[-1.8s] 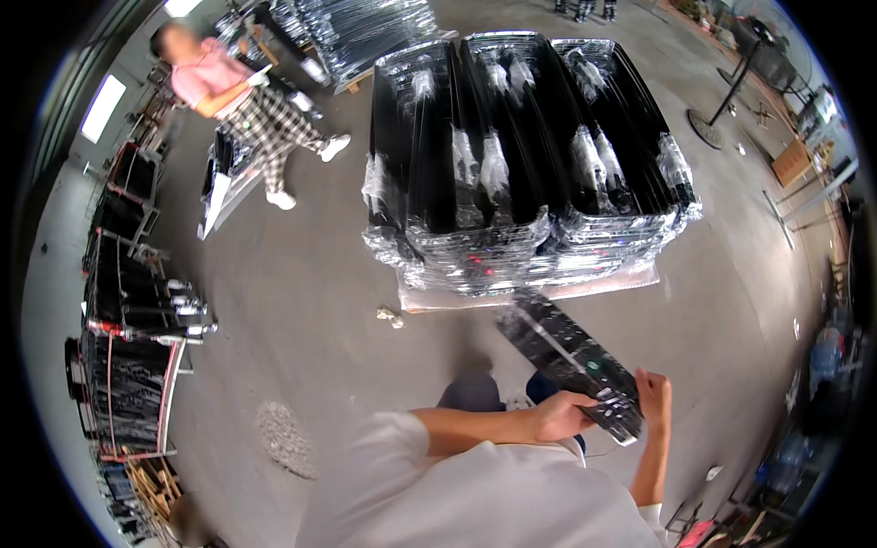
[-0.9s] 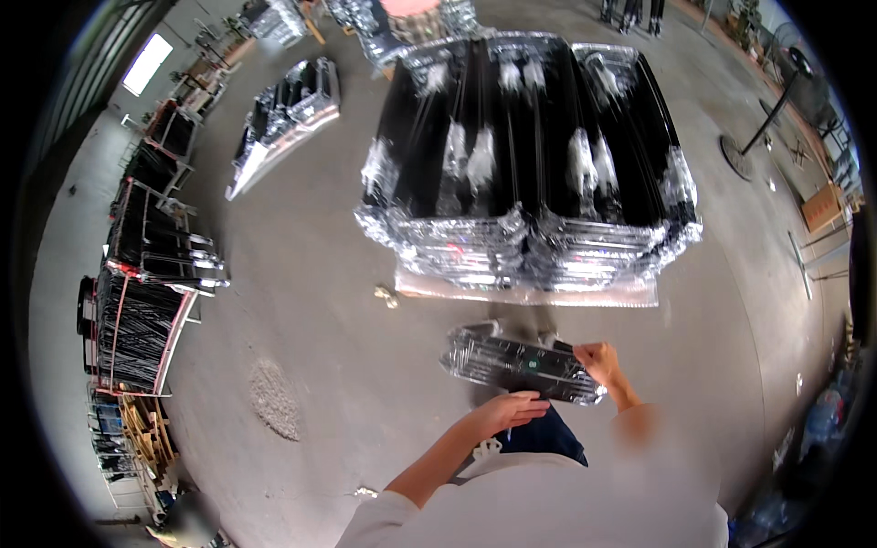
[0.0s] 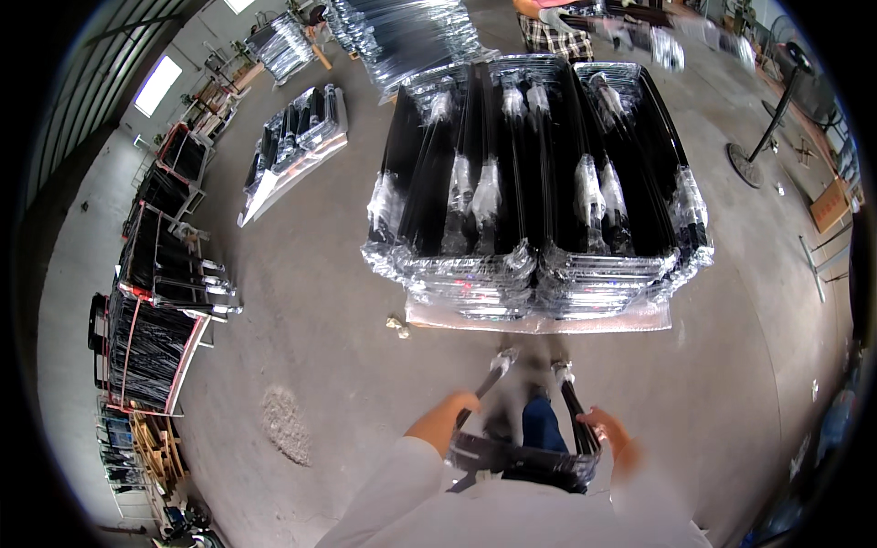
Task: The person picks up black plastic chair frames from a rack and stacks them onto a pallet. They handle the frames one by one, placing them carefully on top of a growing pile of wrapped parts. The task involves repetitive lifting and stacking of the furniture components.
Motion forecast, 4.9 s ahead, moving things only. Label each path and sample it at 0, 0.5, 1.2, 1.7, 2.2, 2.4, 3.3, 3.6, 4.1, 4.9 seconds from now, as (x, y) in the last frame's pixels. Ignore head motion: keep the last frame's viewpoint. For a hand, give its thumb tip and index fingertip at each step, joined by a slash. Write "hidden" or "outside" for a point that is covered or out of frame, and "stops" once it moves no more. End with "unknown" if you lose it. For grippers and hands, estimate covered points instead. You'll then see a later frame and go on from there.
bundle of black U-shaped chair frames with wrapped ends: (523, 463) (523, 498) (548, 516) (496, 522) (456, 463) (433, 415) (388, 346) (404, 328) (453, 292) (467, 287)
left hand: (479, 416)/(471, 412) (477, 425)/(472, 428) (419, 501)/(420, 501) (361, 532)/(354, 526) (331, 396)/(328, 387) (345, 318)/(344, 311) (366, 252)/(371, 249) (382, 236)/(386, 233) (409, 206)/(409, 208) (404, 260)/(397, 252)
right hand: (576, 418)/(584, 421) (569, 431)/(569, 440) (515, 446)/(516, 437) (411, 435)/(399, 405) (448, 321)/(447, 272) (477, 264)/(481, 222) (473, 232)/(496, 206) (492, 218)/(511, 192) (525, 182)/(538, 164) (536, 239)/(550, 222)

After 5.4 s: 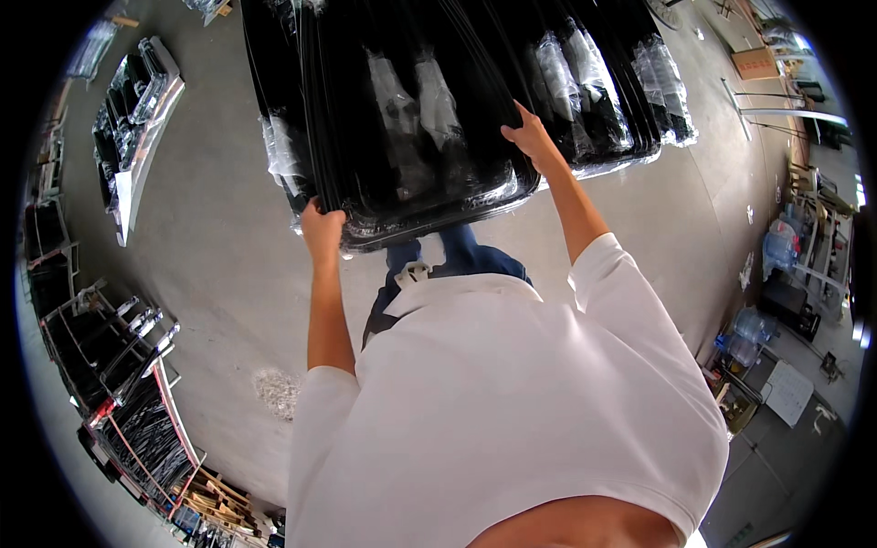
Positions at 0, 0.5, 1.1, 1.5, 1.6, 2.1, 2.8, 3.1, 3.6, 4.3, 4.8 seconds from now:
bundle of black U-shaped chair frames with wrapped ends: (436, 219) (433, 218) (426, 223) (421, 217) (421, 218) (428, 228) (451, 237) (443, 220) (422, 220) (430, 210) (437, 213)
left hand: (336, 215)/(330, 198) (340, 197)/(323, 194) (333, 222)/(333, 216) (334, 222)/(328, 214) (335, 222)/(329, 216) (319, 135)/(306, 135) (320, 130)/(318, 133) (314, 119)/(313, 125) (326, 162)/(316, 163) (339, 222)/(338, 226) (350, 225)/(345, 228)
right hand: (503, 125)/(513, 98) (510, 130)/(514, 120) (503, 167)/(514, 150) (504, 170)/(512, 148) (504, 168)/(513, 149) (461, 81)/(479, 68) (467, 61)/(479, 54) (460, 56)/(471, 50) (476, 92)/(495, 82) (513, 174)/(519, 139) (522, 173)/(525, 139)

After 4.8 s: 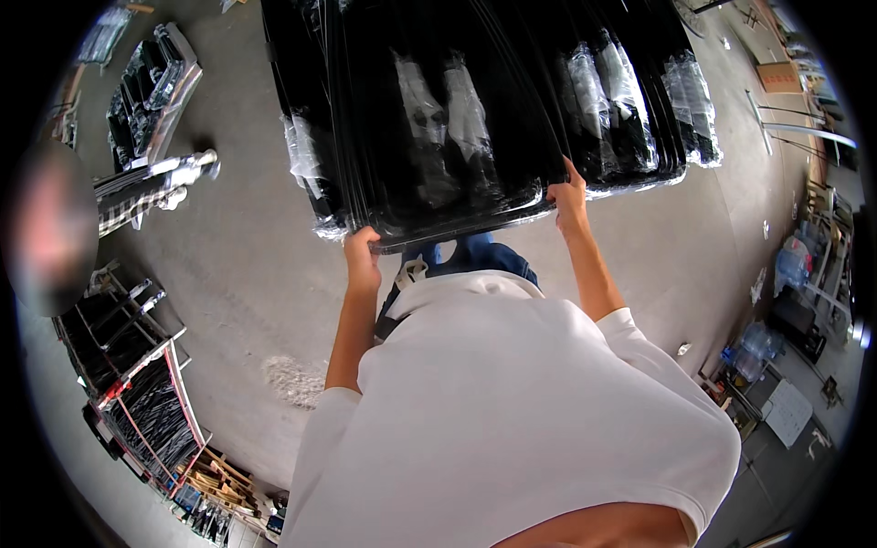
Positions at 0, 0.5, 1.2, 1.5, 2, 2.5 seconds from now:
left hand: (374, 232)/(369, 234) (383, 206)/(350, 187) (365, 196)/(350, 179) (369, 199)/(355, 185) (363, 194)/(336, 180) (394, 266)/(383, 245)
right hand: (549, 190)/(554, 154) (542, 164)/(562, 136) (538, 161)/(553, 144) (537, 166)/(553, 150) (535, 156)/(555, 131) (407, 278)/(391, 251)

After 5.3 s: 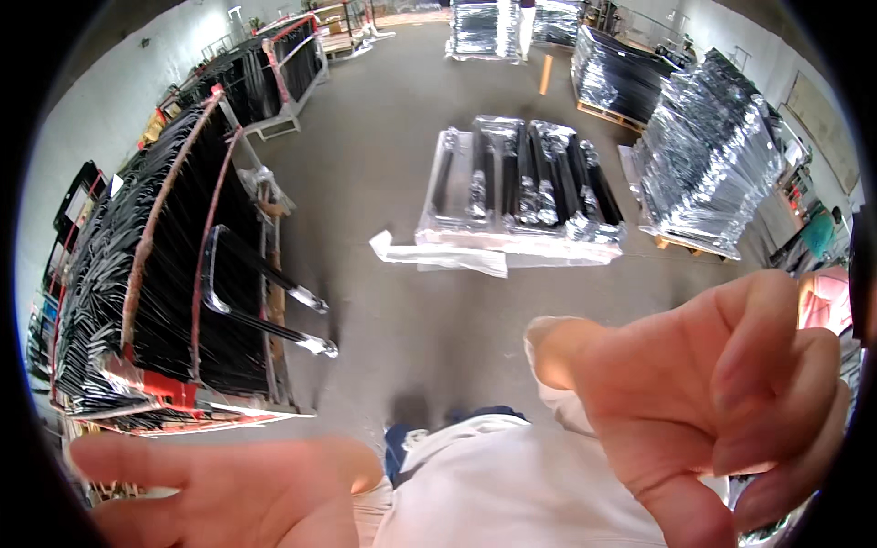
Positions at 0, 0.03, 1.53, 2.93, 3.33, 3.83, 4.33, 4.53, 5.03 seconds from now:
bundle of black U-shaped chair frames with wrapped ends: (212, 270) (212, 270) (234, 238) (256, 231) (269, 236) (337, 258) (510, 448) (574, 518) outside

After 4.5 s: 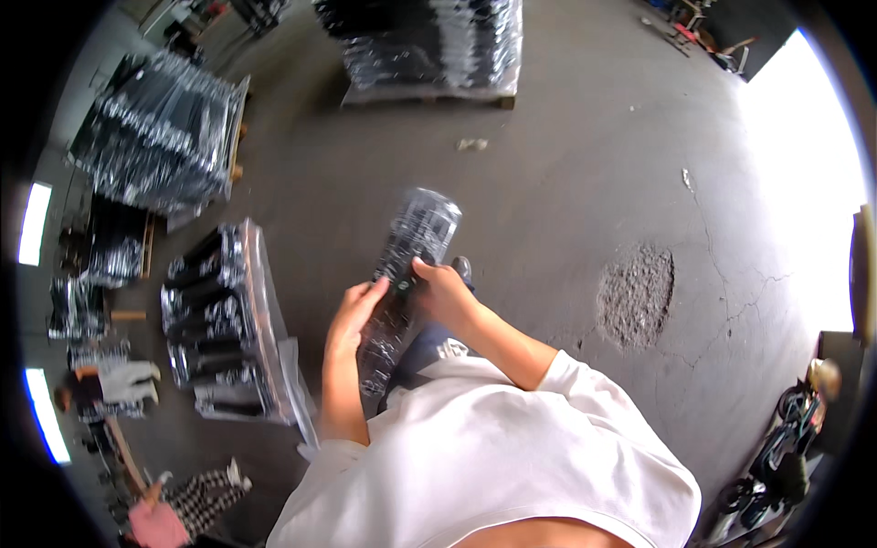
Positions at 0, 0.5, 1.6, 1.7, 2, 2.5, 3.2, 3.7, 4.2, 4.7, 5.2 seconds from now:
bundle of black U-shaped chair frames with wrapped ends: (401, 285) (542, 88) outside outside outside outside outside outside outside outside outside
left hand: (385, 278)/(392, 292) (533, 82)/(524, 97) outside outside outside outside outside outside outside/(591, 8) (605, 12)/(606, 14) outside
right hand: (413, 261)/(407, 267) (563, 88)/(557, 85) outside outside outside outside outside outside outside outside outside

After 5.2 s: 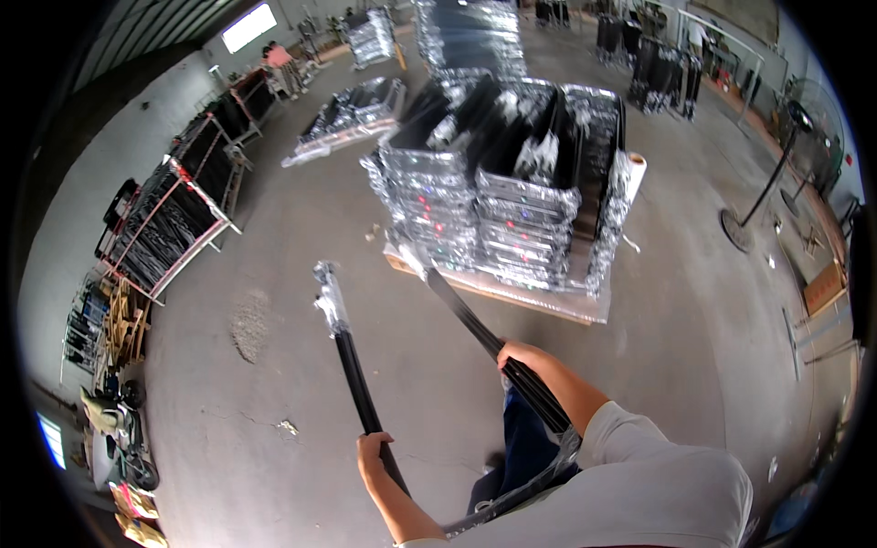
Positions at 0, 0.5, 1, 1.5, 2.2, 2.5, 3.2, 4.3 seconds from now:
bundle of black U-shaped chair frames with wrapped ends: (518, 496) (512, 432) (530, 327) (517, 246) (521, 209) (522, 200) (518, 202) (529, 208)
left hand: (389, 437)/(384, 440) (381, 320)/(368, 312) (466, 207)/(458, 201) (481, 166)/(477, 165) (490, 147)/(486, 148) (491, 145)/(488, 147) (493, 158)/(481, 147) (482, 187)/(470, 180)
right hand: (498, 364)/(493, 358) (557, 276)/(549, 240) (603, 232)/(601, 216) (587, 183)/(590, 178) (585, 169)/(587, 169) (583, 162)/(594, 168) (583, 167)/(597, 173) (579, 209)/(587, 202)

